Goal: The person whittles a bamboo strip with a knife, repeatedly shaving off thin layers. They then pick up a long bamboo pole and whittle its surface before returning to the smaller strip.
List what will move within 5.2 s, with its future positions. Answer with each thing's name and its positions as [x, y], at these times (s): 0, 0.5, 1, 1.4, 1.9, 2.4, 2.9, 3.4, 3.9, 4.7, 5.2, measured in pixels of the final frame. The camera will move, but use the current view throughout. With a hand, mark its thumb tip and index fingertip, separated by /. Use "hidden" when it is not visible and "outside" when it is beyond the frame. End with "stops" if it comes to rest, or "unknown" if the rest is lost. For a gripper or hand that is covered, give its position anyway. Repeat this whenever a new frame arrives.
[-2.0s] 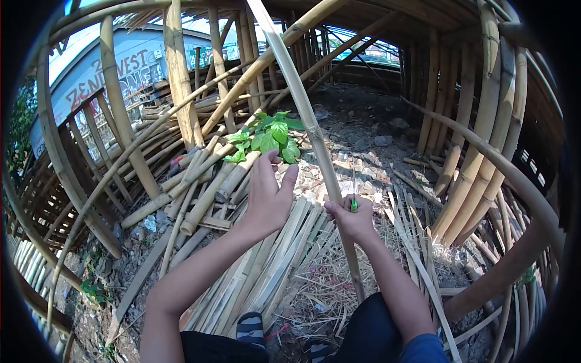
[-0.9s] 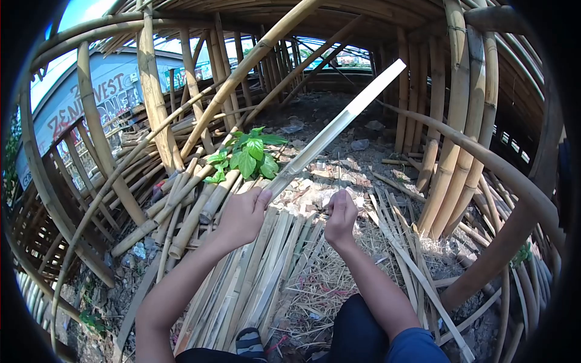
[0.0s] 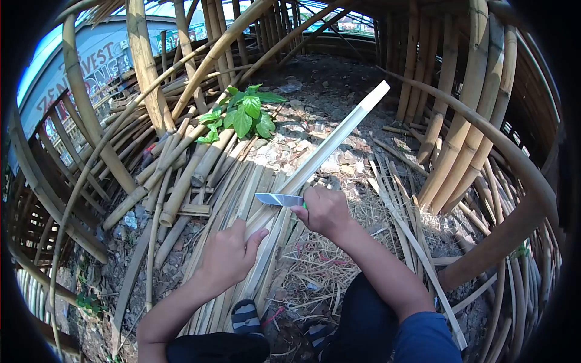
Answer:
long pale split bamboo strip: [292, 185] [281, 198] [296, 199] [289, 213] [289, 219] [275, 219] [281, 214] [282, 234] [281, 233] [294, 211] [288, 217]
green-handled knife: [294, 201] [328, 175] [326, 184] [367, 164] [352, 176] [408, 192] [342, 192] [372, 175] [407, 169] [295, 224] [308, 203]
left hand: [264, 232]/[242, 239] [251, 248]/[233, 255] [253, 259]/[234, 268] [237, 273]/[220, 282] [236, 276]/[219, 283] [215, 285]/[200, 292] [226, 275]/[208, 284] [223, 291]/[209, 296] [225, 282]/[208, 289] [259, 272]/[248, 274] [252, 270]/[243, 273]
right hand: [289, 206]/[311, 202] [330, 179]/[340, 185] [324, 187]/[339, 189] [366, 171]/[374, 180] [353, 181]/[363, 188] [411, 188]/[414, 201] [345, 194]/[354, 200] [375, 181]/[382, 188] [410, 169]/[406, 183] [297, 231]/[313, 229] [307, 212]/[321, 216]

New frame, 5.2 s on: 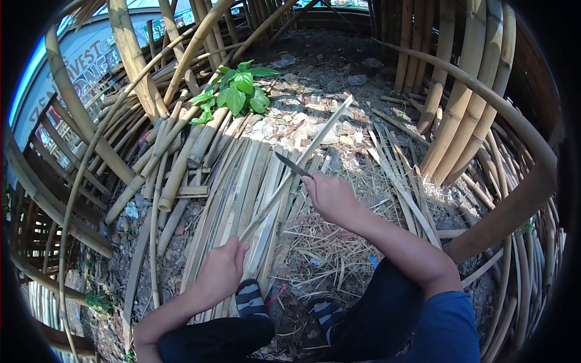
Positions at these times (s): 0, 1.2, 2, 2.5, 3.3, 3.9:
long pale split bamboo strip: [281, 189] [282, 188] [285, 192] [285, 196] [295, 206] [284, 199]
green-handled knife: [302, 172] [296, 183] [289, 192] [323, 163] [361, 149] [341, 155]
left hand: [246, 248]/[237, 251] [248, 249]/[236, 257] [249, 251]/[238, 258] [248, 256]/[237, 261] [247, 272]/[237, 273] [240, 263]/[231, 269]
right hand: [302, 182]/[317, 186] [297, 192]/[310, 197] [292, 196]/[307, 199] [324, 171]/[336, 177] [365, 154]/[367, 165] [342, 164]/[350, 174]

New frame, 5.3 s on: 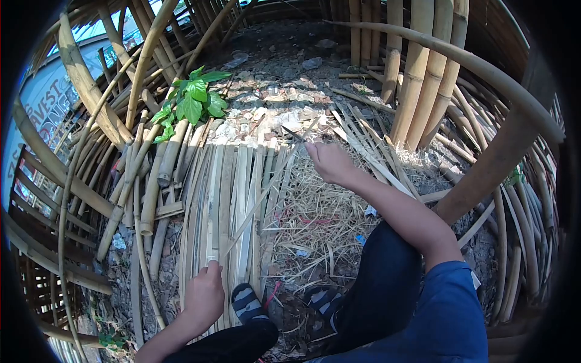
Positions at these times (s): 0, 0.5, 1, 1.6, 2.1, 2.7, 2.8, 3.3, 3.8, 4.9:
long pale split bamboo strip: [259, 201] [254, 194] [257, 196] [257, 187] [263, 185] [275, 198] [268, 202] [232, 191] [242, 182] [241, 185]
green-handled knife: [300, 139] [298, 140] [307, 135] [359, 131] [291, 133] [362, 130] [373, 135] [303, 130] [236, 205] [279, 146]
left hand: [219, 272]/[214, 276] [218, 272]/[213, 276] [220, 271]/[214, 276] [209, 272]/[203, 279] [219, 265]/[211, 273] [216, 278]/[209, 285] [213, 276]/[205, 284] [211, 259]/[211, 272] [220, 247]/[212, 259] [214, 260]/[209, 264]
right hand: [308, 143]/[317, 154] [301, 146]/[311, 151] [313, 141]/[320, 149] [362, 134]/[370, 142] [301, 140]/[313, 152] [357, 137]/[363, 142] [369, 140]/[373, 144] [304, 138]/[322, 147] [237, 212]/[261, 206] [279, 153]/[299, 162]

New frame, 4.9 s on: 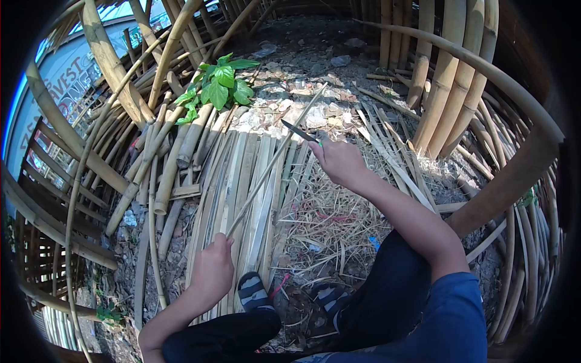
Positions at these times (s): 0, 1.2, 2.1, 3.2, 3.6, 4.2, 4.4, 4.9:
long pale split bamboo strip: [267, 172] [269, 181] [268, 180] [274, 171] [276, 180] [271, 182] [271, 186] [273, 177]
green-handled knife: [309, 138] [300, 146] [339, 117] [320, 125] [285, 164] [323, 123] [346, 119] [266, 205]
left hand: [231, 244]/[225, 248] [229, 247]/[225, 248] [229, 249]/[223, 252] [235, 237]/[229, 249] [240, 241]/[238, 258] [235, 250]/[233, 265] [232, 251]/[231, 266] [234, 245]/[236, 262]
right hand: [308, 145]/[326, 156] [304, 152]/[319, 165] [343, 122]/[351, 136] [327, 133]/[337, 149] [285, 172]/[305, 178] [325, 133]/[338, 140] [351, 123]/[359, 138] [269, 213]/[291, 207]

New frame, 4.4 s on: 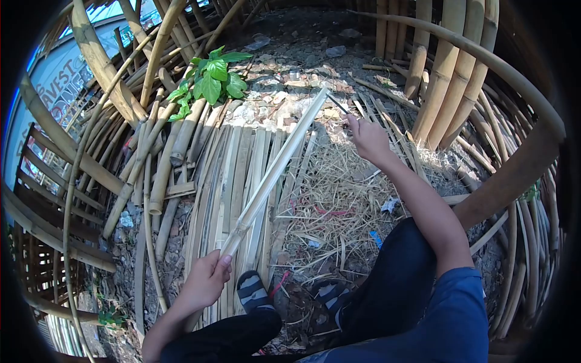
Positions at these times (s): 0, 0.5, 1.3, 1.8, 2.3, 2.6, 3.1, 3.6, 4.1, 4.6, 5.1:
long pale split bamboo strip: [267, 184] [268, 175] [269, 178] [266, 186] [267, 183] [271, 189] [267, 194] [267, 170] [209, 156] [231, 146] [254, 170]
green-handled knife: [344, 111] [261, 206] [267, 190] [295, 156] [294, 149] [324, 129] [325, 127] [331, 129] [313, 106] [292, 108] [287, 98]
left hand: [228, 255]/[227, 271] [229, 250]/[232, 267] [228, 254]/[231, 269] [228, 258]/[229, 274] [227, 258]/[227, 274] [233, 259]/[232, 275] [227, 259]/[228, 275] [221, 257]/[225, 273] [199, 216]/[209, 232] [219, 177]/[237, 198] [242, 188]/[264, 208]
right hand: [350, 115]/[358, 130] [265, 215]/[288, 207] [280, 187]/[297, 196] [300, 161]/[318, 167] [302, 156]/[317, 161] [328, 132]/[343, 140] [325, 141]/[338, 147] [335, 128]/[344, 148] [307, 119]/[316, 136] [267, 111]/[266, 115] [266, 109]/[262, 123]

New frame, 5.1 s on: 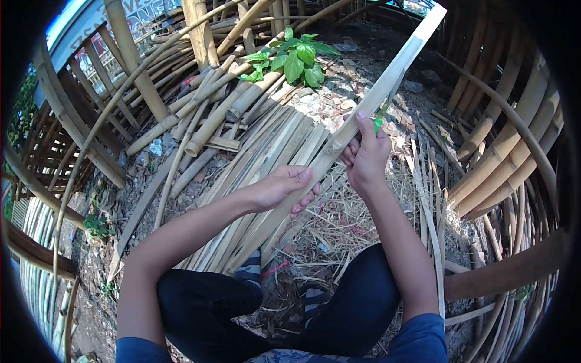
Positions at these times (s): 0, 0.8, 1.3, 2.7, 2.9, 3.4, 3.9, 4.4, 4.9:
long pale split bamboo strip: [327, 156] [306, 172] [320, 113] [313, 106] [313, 105] [311, 101] [318, 114] [313, 110] [318, 111]
green-handled knife: [382, 113] [421, 131] [304, 141] [267, 167] [268, 168] [273, 163] [268, 173] stops
left hand: [309, 167]/[317, 193] [263, 195]/[263, 206] [270, 173]/[273, 175] [263, 165]/[265, 184] [265, 165]/[261, 185] [266, 159]/[255, 189] [266, 166]/[268, 187] [267, 163]/[262, 188] [268, 164]/[260, 191]
right hand: [362, 112]/[351, 121] [415, 121]/[406, 133] [318, 136]/[308, 167] [268, 176]/[280, 207] [269, 179]/[281, 205] [273, 173]/[289, 201] [273, 178]/[292, 212] stops

